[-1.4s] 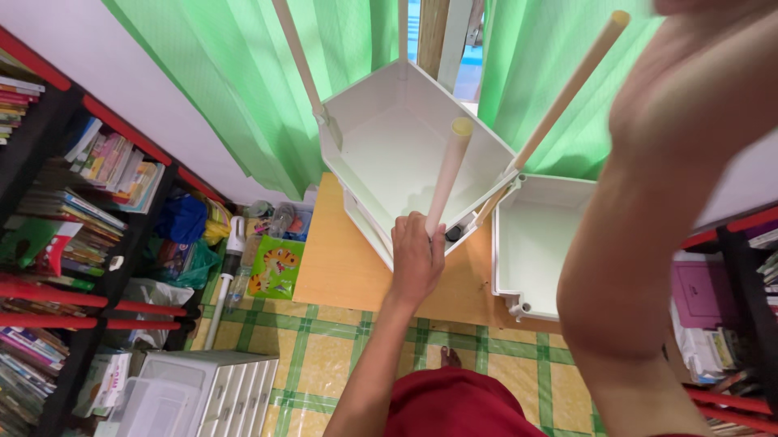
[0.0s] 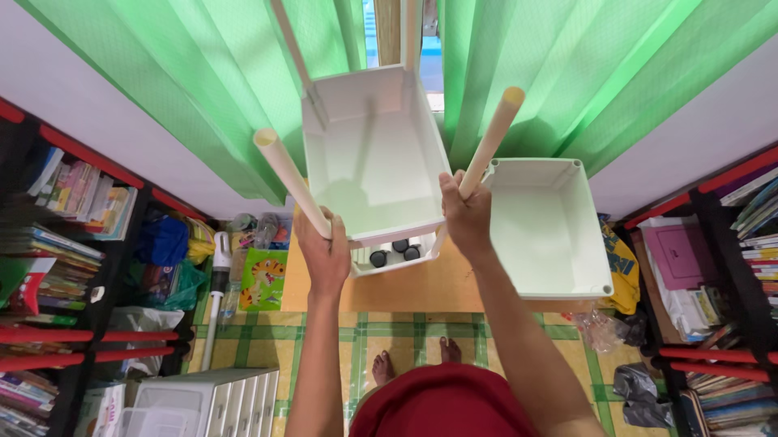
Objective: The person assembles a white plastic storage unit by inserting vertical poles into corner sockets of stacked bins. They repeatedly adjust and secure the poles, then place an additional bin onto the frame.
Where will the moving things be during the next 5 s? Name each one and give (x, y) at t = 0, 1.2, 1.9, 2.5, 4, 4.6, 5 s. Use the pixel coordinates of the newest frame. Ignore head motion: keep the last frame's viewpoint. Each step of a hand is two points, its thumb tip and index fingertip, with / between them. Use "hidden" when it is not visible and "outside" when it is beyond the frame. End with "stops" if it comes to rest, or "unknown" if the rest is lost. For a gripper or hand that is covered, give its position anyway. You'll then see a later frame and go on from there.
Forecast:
white plastic bin rack with poles: (371, 164) (386, 153) (378, 158) (362, 156) (390, 165) (387, 170) (377, 175)
cream plastic pole: (295, 185) (258, 84) stops
left hand: (337, 220)/(332, 217) (435, 238)/(416, 233) (421, 242)/(393, 234) (410, 236)/(379, 231) (366, 249)/(356, 236) (317, 222)/(288, 195) (430, 230)/(413, 204)
right hand: (444, 175)/(452, 202) (420, 188)/(437, 216) (394, 172)/(409, 188) (391, 90)/(414, 113) (402, 220)/(400, 205) (488, 205)/(490, 194) (474, 171)/(477, 172)

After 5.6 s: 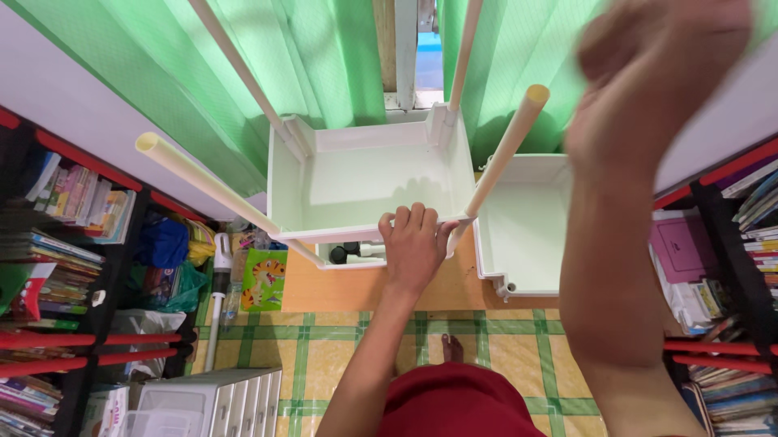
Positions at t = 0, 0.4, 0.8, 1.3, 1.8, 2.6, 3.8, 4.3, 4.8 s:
white plastic bin rack with poles: (371, 180) (368, 175) (368, 181) (366, 171) (368, 172) (348, 168) (364, 157) (394, 173) (393, 173)
left hand: (454, 220)/(434, 223) (454, 220)/(434, 222) (454, 222)/(434, 225) (458, 222)/(434, 223) (463, 224)/(433, 223) (415, 252)/(401, 240) (331, 226)/(301, 203) (317, 225)/(301, 184) (315, 225)/(303, 185)
right hand: (656, 8)/(618, 60) (465, 160)/(474, 183) (506, 77)/(520, 129) (458, 169)/(466, 184) (555, 28)/(565, 84) (422, 228)/(418, 227) (388, 253)/(373, 246) (355, 251)/(327, 232) (356, 262)/(361, 263)

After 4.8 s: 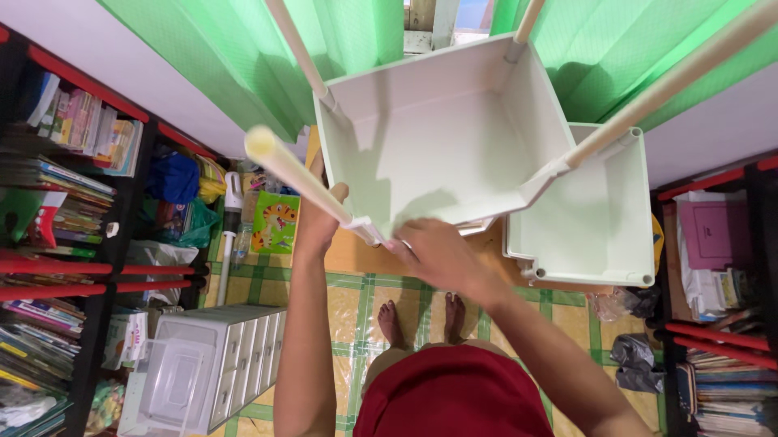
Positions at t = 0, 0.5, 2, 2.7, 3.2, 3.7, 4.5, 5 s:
left hand: (343, 191)/(332, 143) (346, 194)/(337, 149) (348, 184)/(347, 179) (345, 184)/(344, 171) (346, 184)/(346, 170) (345, 187)/(333, 138) (345, 182)/(342, 159) (340, 181)/(337, 162)
right hand: (388, 240)/(393, 241) (425, 143)/(458, 113) (460, 183)/(470, 167) (400, 114)/(442, 93) (375, 126)/(374, 122) (442, 113)/(465, 96) (431, 115)/(454, 90) (434, 216)/(447, 235)

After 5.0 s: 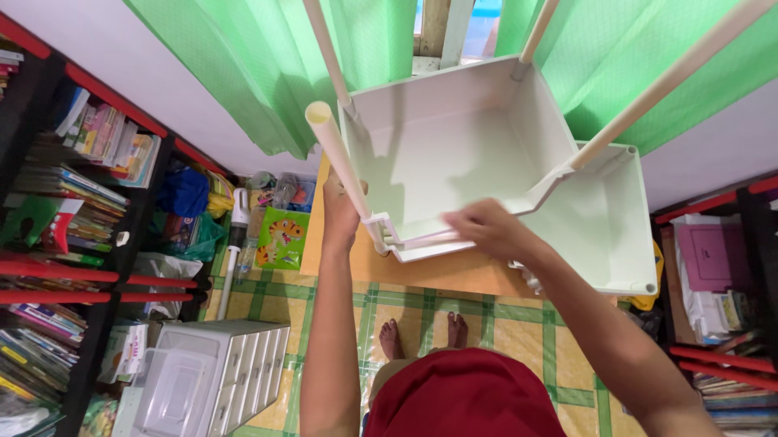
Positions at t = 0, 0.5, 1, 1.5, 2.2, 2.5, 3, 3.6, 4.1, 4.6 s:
white plastic bin rack with poles: (447, 152) (455, 156) (453, 160) (441, 162) (430, 159) (433, 154) (422, 157) (425, 151) (426, 150) (419, 152)
cream plastic pole: (666, 85) (666, 85) (666, 85) (607, 153) (589, 151) (595, 150) (620, 138) (613, 126) (612, 126) (619, 127)
left hand: (362, 186)/(361, 169) (341, 193)/(348, 182) (348, 196)/(345, 184) (503, 245)/(498, 208) (514, 225)/(507, 207) (517, 221)/(505, 210) (525, 211)/(507, 206) (541, 204)/(539, 187) stops
right hand: (449, 221)/(460, 240) (506, 280)/(499, 273) (583, 212)/(595, 193) (537, 171)/(536, 209) (530, 159)/(535, 188) (544, 142)/(536, 187) (650, 106)/(612, 140) (664, 34)/(638, 106) (684, 44)/(647, 98) (637, 80)/(610, 120)

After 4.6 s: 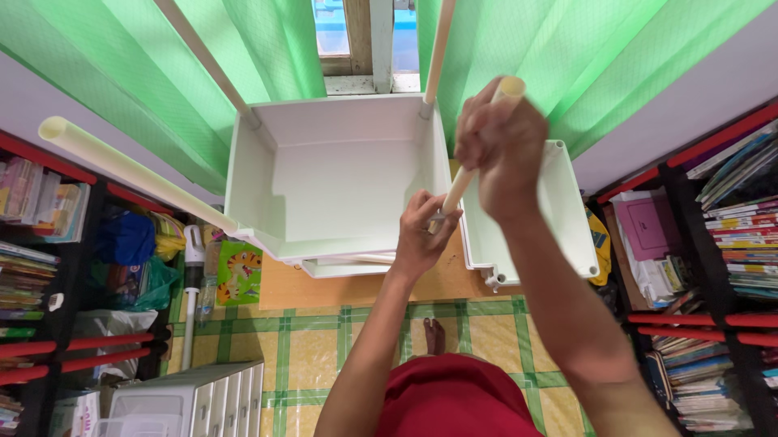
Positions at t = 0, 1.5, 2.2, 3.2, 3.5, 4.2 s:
white plastic bin rack with poles: (338, 182) (342, 190) (335, 198) (341, 182) stops
cream plastic pole: (479, 148) (479, 159) (468, 160) (489, 137) (490, 146) (488, 135)
left hand: (461, 214)/(457, 199) (441, 214)/(430, 220) (447, 217)/(428, 218) (492, 171)/(472, 198) (483, 162)/(470, 195) (463, 211)/(452, 198)
right hand: (487, 104)/(481, 138) (441, 172)/(442, 209) (428, 199)/(435, 203) (417, 222)/(412, 222) (415, 220)/(415, 219) (422, 242)/(425, 231)

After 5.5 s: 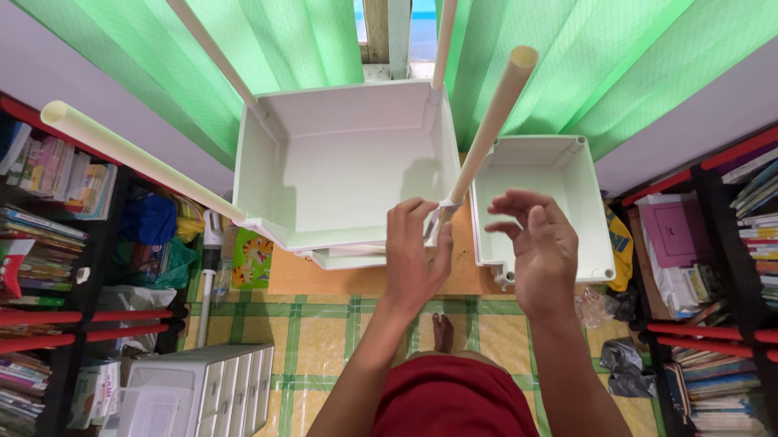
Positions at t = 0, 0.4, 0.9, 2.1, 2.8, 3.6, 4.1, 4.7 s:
cream plastic pole: (487, 127) (488, 137) (483, 144) (467, 147) (483, 142) (500, 138) (489, 137) (471, 134)
left hand: (446, 227)/(433, 203) (473, 205)/(458, 187) (477, 206)/(458, 203) (465, 207)/(449, 206) (473, 203)/(464, 174) (455, 199)/(446, 198) (463, 202)/(444, 206) (460, 204)/(454, 164)
right hand: (539, 207)/(514, 193) (576, 75)/(505, 88) (544, 58)/(514, 129) (509, 43)/(500, 125) (572, 75)/(518, 130) (461, 142)/(456, 184) (436, 162)/(451, 195) (471, 198)/(453, 170)

